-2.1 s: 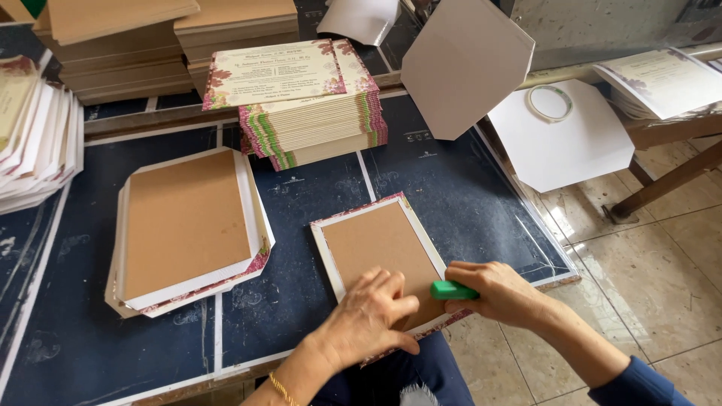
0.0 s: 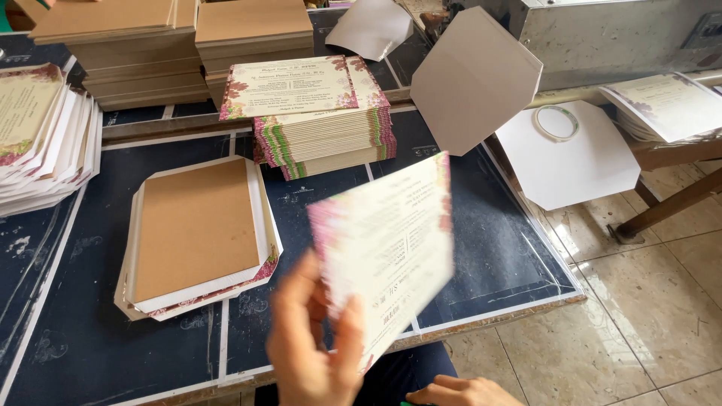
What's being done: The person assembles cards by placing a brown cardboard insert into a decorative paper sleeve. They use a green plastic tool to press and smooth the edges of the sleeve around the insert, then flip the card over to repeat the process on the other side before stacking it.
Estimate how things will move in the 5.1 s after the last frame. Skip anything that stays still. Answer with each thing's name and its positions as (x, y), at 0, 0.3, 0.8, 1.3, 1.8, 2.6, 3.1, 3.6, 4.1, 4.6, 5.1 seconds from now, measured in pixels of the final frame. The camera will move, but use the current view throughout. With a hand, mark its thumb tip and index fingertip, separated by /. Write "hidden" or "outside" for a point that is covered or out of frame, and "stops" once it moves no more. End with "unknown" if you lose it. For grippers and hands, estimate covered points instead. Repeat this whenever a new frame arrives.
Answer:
green plastic smoothing tool: (408, 403) (381, 313) (438, 259) (453, 209) (469, 222) (470, 224) (473, 225) (500, 280) (415, 308) (411, 301) (377, 390)
floral card with cardboard insert: (386, 255) (396, 287) (394, 292) (393, 300) (316, 100) (311, 94) stops
floral card with cardboard insert: (199, 231) (199, 231) (199, 231) (199, 231) (199, 231) (192, 238) (218, 270) (387, 266) (385, 261) (383, 272) (388, 264)
left hand: (355, 306)/(315, 257) (351, 338)/(309, 279) (360, 345)/(343, 282) (391, 306)/(370, 237) (269, 113)/(284, 122) (253, 224)/(233, 211) (261, 282)/(268, 286) (420, 312)/(418, 303) (416, 319)/(410, 278) (361, 341)/(374, 308) (475, 267)/(442, 231)
right hand: outside/(406, 395) (391, 325)/(376, 301) (447, 266)/(438, 248) (454, 220)/(458, 210) (468, 233)/(476, 216) (469, 233)/(480, 220) (474, 235)/(479, 216) (506, 298)/(509, 274) (439, 329)/(420, 295) (452, 334)/(417, 291) (387, 380)/(378, 369)

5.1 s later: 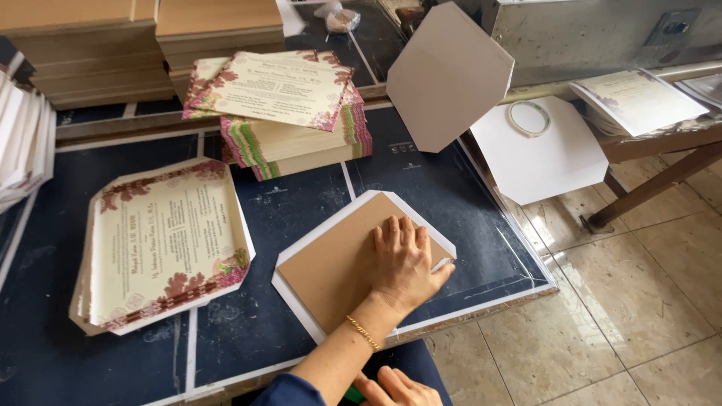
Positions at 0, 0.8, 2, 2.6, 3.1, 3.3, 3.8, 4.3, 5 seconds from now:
green plastic smoothing tool: (355, 394) (397, 381) (397, 398) (440, 262) (434, 246) (445, 236) (473, 337) (457, 347) (501, 278)
floral card with cardboard insert: (363, 264) (367, 266) (374, 266) (364, 268) (365, 271) (369, 273) (383, 275) stops
left hand: (452, 263)/(418, 228) (438, 268)/(434, 265) (440, 264)/(434, 252) (406, 265)/(415, 247) (368, 278)/(366, 243) (367, 277)/(358, 247) (374, 293)/(363, 261) (397, 333)/(399, 343) (426, 347)/(425, 311)
right hand: (366, 383)/(357, 371) (410, 385)/(404, 363) (417, 395)/(405, 380) (446, 276)/(444, 255) (441, 258)/(441, 237) (451, 248)/(447, 230) (457, 356)/(457, 308) (459, 339)/(447, 331) (498, 285)/(496, 273)

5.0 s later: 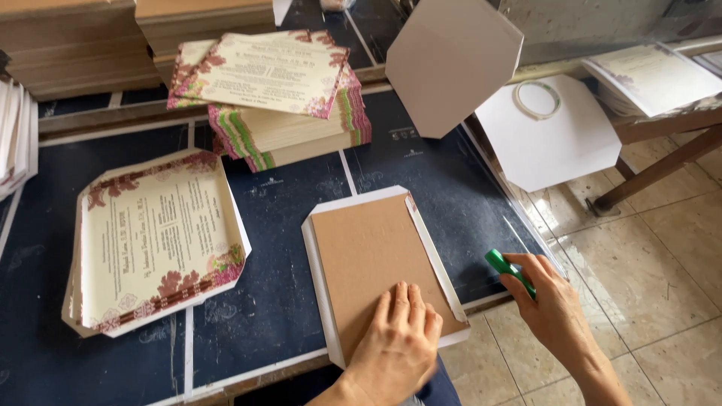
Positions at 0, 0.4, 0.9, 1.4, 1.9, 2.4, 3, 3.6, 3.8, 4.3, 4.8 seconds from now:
green plastic smoothing tool: (508, 271) (475, 270) (461, 253) (376, 298) (422, 352) (483, 304) (486, 226) (400, 268) (451, 221) (431, 231) (437, 343)
floral card with cardboard insert: (381, 273) (371, 232) (370, 235) (368, 240) (386, 269) (383, 275) (370, 246) (368, 233) (366, 236) (366, 242) (386, 239)
left hand: (430, 343)/(428, 307) (437, 283)/(423, 257) (399, 314)/(403, 267) (365, 284)/(377, 275) (337, 249)/(322, 227) (410, 347)/(387, 321) (423, 278)/(396, 233) (391, 289)/(378, 253) (374, 311)/(366, 268) (327, 293)/(362, 267) (333, 264)/(341, 240)
right hand: (504, 278)/(503, 265) (480, 287)/(478, 260) (465, 272)/(470, 246) (400, 329)/(391, 287) (423, 343)/(428, 339) (468, 318)/(484, 312) (489, 237)/(488, 218) (431, 293)/(403, 255) (457, 236)/(455, 213) (453, 259)/(438, 223) (419, 358)/(425, 309)

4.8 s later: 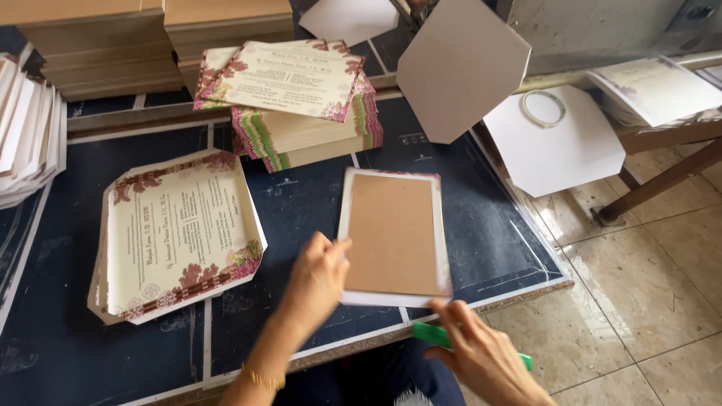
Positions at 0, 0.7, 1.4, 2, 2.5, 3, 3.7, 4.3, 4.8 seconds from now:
green plastic smoothing tool: (442, 337) (479, 342) (479, 271) (428, 295) (402, 303) (377, 297) (343, 288) (446, 280) (437, 174)
floral card with cardboard insert: (393, 237) (411, 271) (400, 255) (392, 251) (394, 251) (404, 269) (380, 252) (378, 252) (380, 286)
left hand: (342, 260)/(350, 237) (405, 370)/(388, 327) (427, 329)/(426, 287) (415, 285)/(419, 262) (383, 279)/(415, 267) (444, 330)/(442, 320) (329, 322)/(283, 262) (385, 269)/(366, 211) (366, 246)/(350, 247)
right hand: (425, 352)/(431, 305) (483, 332)/(475, 315) (470, 285)/(483, 269) (462, 328)/(437, 287) (430, 336)/(411, 296) (411, 388)/(404, 372) (332, 296)/(305, 265) (456, 290)/(443, 268) (439, 184)/(445, 171)

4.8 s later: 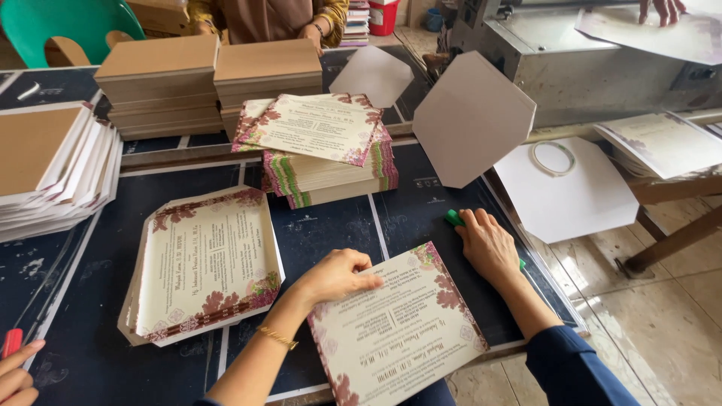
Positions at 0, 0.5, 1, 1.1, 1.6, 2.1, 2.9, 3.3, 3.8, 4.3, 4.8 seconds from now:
green plastic smoothing tool: (455, 219) (456, 218) (467, 205) (467, 206) (461, 260) (475, 309) (344, 350) (550, 325) (535, 319) (427, 315) (431, 314)
floral card with cardboard insert: (395, 326) (298, 121) stops
floral card with cardboard insert: (209, 263) (209, 263) (209, 263) (209, 263) (209, 263) (195, 259) (232, 288) (415, 328) (382, 288) (381, 286) (383, 292)
left hand: (383, 284)/(368, 284) (279, 172)/(283, 182) outside outside (12, 217)/(18, 228) (115, 237)/(105, 244) (45, 302)/(96, 306) (391, 311)/(399, 297) (418, 320)/(419, 323) (427, 324)/(418, 290) (374, 352)/(377, 315)
right hand: (456, 229)/(462, 217) (458, 228)/(465, 216) (467, 214)/(477, 210) (466, 212)/(477, 210) (464, 283)/(472, 266) (480, 316)/(487, 301) (347, 368)/(342, 328) (552, 337)/(556, 310) (534, 340)/(535, 311) (452, 324)/(435, 294) (446, 336)/(430, 307)

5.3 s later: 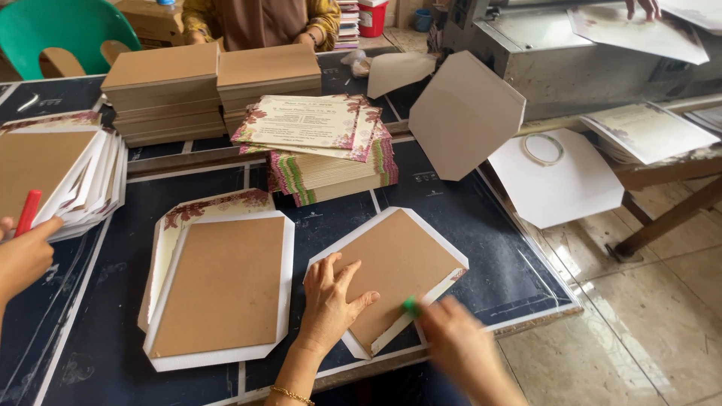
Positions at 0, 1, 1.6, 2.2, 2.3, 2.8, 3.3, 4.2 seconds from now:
green plastic smoothing tool: (412, 307) (481, 387) (474, 290) (451, 309) (457, 295) (456, 289) (417, 377) (521, 263)
floral card with cardboard insert: (387, 279) (407, 314) (391, 285) (392, 271) (391, 271) (391, 276) (407, 292) (399, 284)
left hand: (377, 296)/(359, 264) (414, 341)/(415, 339) (446, 352)/(425, 298) (439, 312)/(424, 272) (431, 330)/(416, 281) (399, 318)/(410, 295) (370, 263)/(367, 250) (452, 313)/(434, 264)
right hand: (422, 327)/(410, 305) (473, 375)/(471, 358) (470, 308)/(474, 291) (468, 323)/(455, 294) (467, 316)/(462, 290) (465, 319)/(462, 285) (438, 359)/(429, 349) (506, 279)/(514, 262)

